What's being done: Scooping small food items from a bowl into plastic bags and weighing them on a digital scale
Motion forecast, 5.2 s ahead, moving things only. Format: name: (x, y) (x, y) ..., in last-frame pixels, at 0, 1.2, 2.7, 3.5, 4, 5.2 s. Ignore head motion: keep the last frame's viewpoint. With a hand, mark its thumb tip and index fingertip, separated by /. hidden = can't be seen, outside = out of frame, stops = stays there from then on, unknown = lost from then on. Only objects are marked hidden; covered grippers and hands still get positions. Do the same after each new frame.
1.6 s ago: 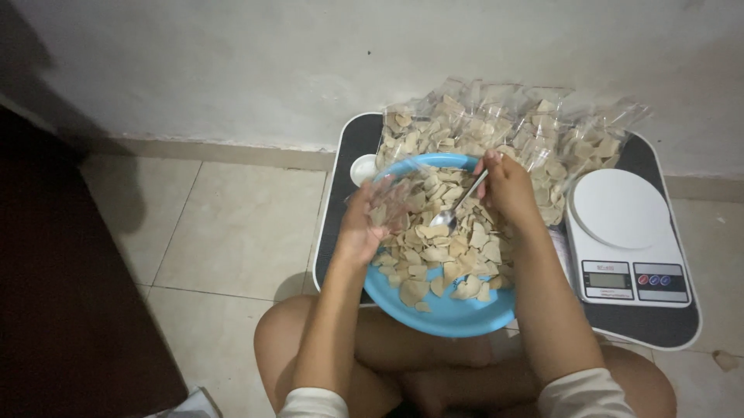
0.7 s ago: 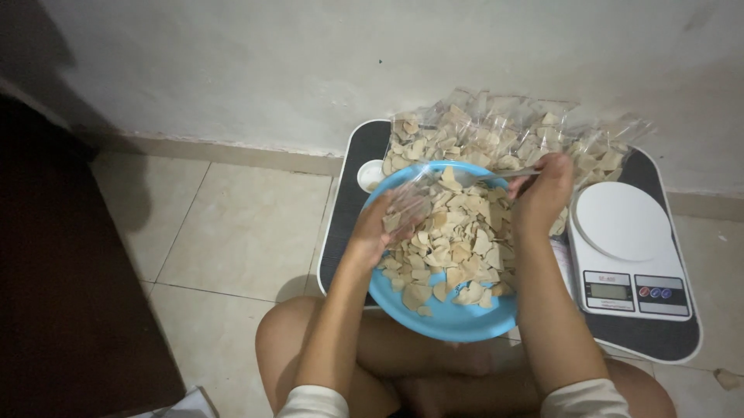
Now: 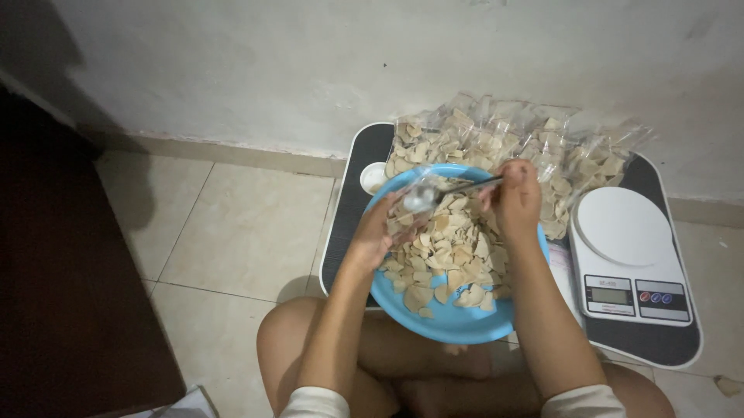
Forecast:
metal spoon: (456, 189) (453, 197) (478, 196) (464, 172) (478, 177) (462, 199)
small clear plastic bag of chips: (407, 210) (391, 204) (394, 204) (396, 203) (382, 199) (390, 202)
left hand: (393, 194)/(406, 193) (365, 183)/(391, 179) (370, 185)/(392, 178) (383, 180)/(409, 183) (356, 184)/(387, 177) (370, 186)/(396, 182)
right hand: (522, 165)/(506, 168) (498, 165)/(482, 177) (554, 162)/(528, 174) (530, 180)/(518, 180) (527, 167)/(516, 172) (501, 170)/(486, 184)

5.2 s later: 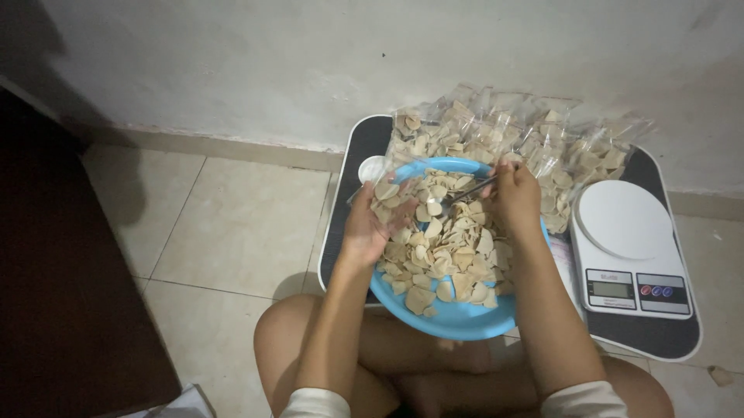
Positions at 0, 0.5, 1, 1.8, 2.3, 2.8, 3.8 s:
metal spoon: (463, 194) (491, 172) (458, 173) (463, 184) (463, 181) (467, 173) (460, 194)
right hand: (502, 164)/(486, 178) (568, 159)/(550, 168) (521, 162)/(509, 171) (510, 155)/(498, 166) (503, 157)/(489, 170) (527, 153)/(511, 163) (501, 161)/(486, 175)

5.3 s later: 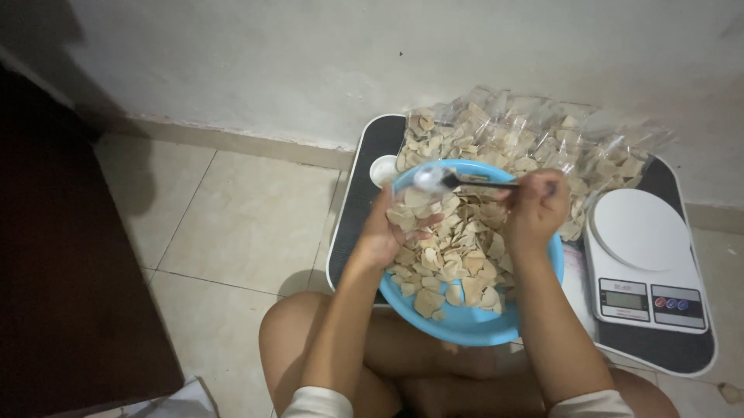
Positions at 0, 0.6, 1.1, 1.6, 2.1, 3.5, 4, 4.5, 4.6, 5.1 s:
metal spoon: (474, 182) (516, 168) (484, 180) (473, 196) (471, 211) (474, 218) (500, 180) (462, 179) (475, 172) (487, 188)
small clear plastic bag of chips: (413, 207) (384, 193) (391, 194) (393, 192) (393, 192) (396, 195) (399, 198) (407, 200) (406, 201) (384, 196)
left hand: (381, 177)/(421, 185) (347, 182)/(390, 169) (366, 177)/(385, 174) (366, 179)/(387, 170) (360, 179)/(392, 171) (361, 176)/(397, 170) (368, 178)/(402, 173) (377, 175)/(413, 179) (375, 175)/(415, 178) (352, 180)/(394, 170)
right hand: (541, 174)/(526, 183) (601, 171)/(579, 177) (539, 162)/(522, 169) (520, 162)/(500, 178) (505, 167)/(491, 189) (501, 168)/(489, 192) (570, 162)/(554, 171) (513, 173)/(506, 177) (535, 173)/(524, 174) (549, 164)/(533, 174)

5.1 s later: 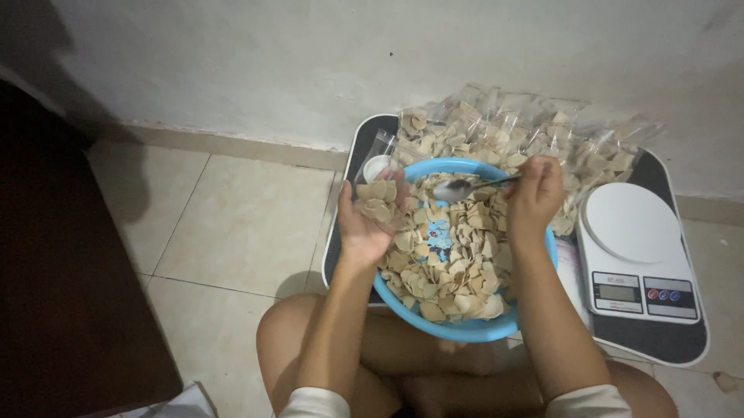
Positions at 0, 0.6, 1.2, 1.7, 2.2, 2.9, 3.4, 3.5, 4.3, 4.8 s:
metal spoon: (479, 185) (461, 201) (460, 201) (478, 193) (460, 174) (487, 171) (467, 195) (459, 195) (453, 207) (456, 205)
small clear plastic bag of chips: (378, 195) (383, 197) (384, 195) (390, 197) (402, 198) (385, 196) stops
left hand: (345, 180)/(387, 170) (352, 179)/(391, 171) (353, 179)/(391, 171) (362, 176)/(398, 172) (372, 175)/(410, 178) (374, 183)/(387, 170) (380, 182)/(384, 167) (378, 182)/(382, 167) (372, 182)/(381, 167) (358, 175)/(382, 165)
right hand: (539, 159)/(523, 169) (486, 165)/(476, 183) (483, 168)/(471, 186) (535, 153)/(511, 172) (518, 161)/(509, 172) (557, 159)/(536, 166) (507, 156)/(498, 172) (498, 158)/(489, 175) (466, 180)/(458, 193) (488, 162)/(473, 183)

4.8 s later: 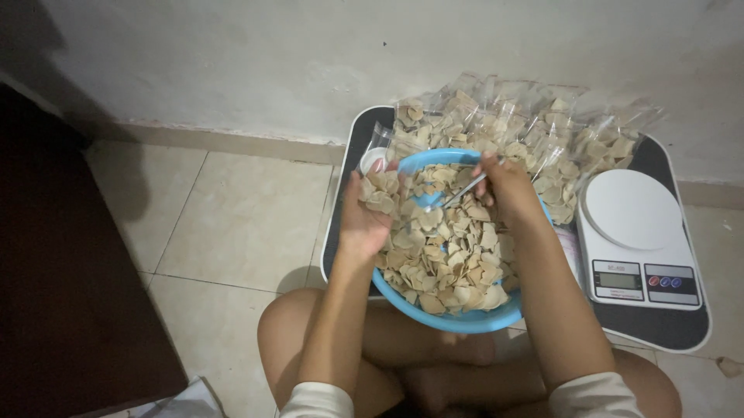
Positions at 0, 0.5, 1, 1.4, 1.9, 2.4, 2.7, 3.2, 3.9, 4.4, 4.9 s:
metal spoon: (455, 196) (464, 187) (454, 181) (442, 198) (446, 206) (452, 208) (470, 188) (479, 165) (472, 173) (456, 182) (440, 187)
small clear plastic bag of chips: (380, 188) (382, 191) (382, 189) (380, 189) (382, 189) (383, 190) (388, 189) (398, 195) (374, 187) stops
left hand: (354, 169)/(378, 158) (352, 171)/(379, 159) (353, 172)/(380, 160) (353, 172)/(380, 160) (354, 173)/(381, 161) (356, 172)/(382, 160) (362, 172)/(389, 162) (374, 172)/(404, 172) (348, 173)/(375, 159) (379, 178)/(383, 162) (371, 176)/(379, 162)
right hand: (486, 152)/(471, 174) (504, 144)/(485, 165) (491, 147)/(477, 164) (466, 169)/(454, 182) (465, 170)/(456, 189) (468, 163)/(459, 185) (515, 140)/(493, 164) (547, 144)/(526, 160) (526, 146)/(512, 159) (489, 149)/(487, 164) (467, 165)/(458, 174)

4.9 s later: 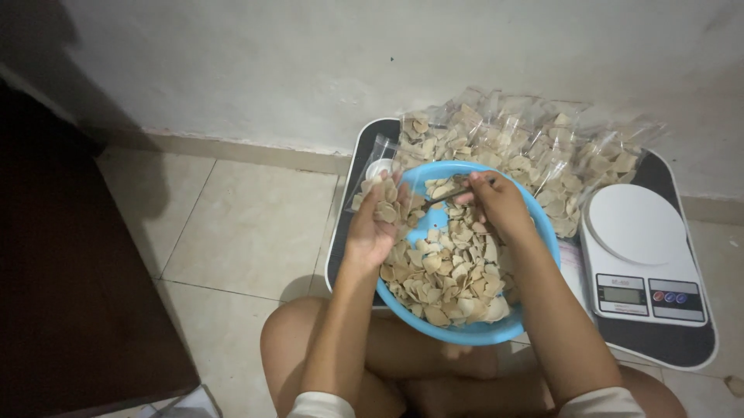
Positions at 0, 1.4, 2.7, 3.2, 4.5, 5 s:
metal spoon: (444, 197) (466, 182) (447, 203) (467, 193) (506, 166) hidden
small clear plastic bag of chips: (380, 195) (401, 204) (384, 198) (386, 198) (381, 197) (427, 205)
left hand: (376, 185)/(385, 171) (380, 184)/(405, 181) (361, 184)/(386, 170) (363, 184)/(387, 170) (355, 185)/(381, 169) (399, 185)/(429, 169)
right hand: (472, 176)/(463, 185) (524, 169)/(505, 181) (470, 174)/(459, 188) (508, 163)/(491, 175) (573, 166)/(549, 171) (547, 166)/(537, 154)

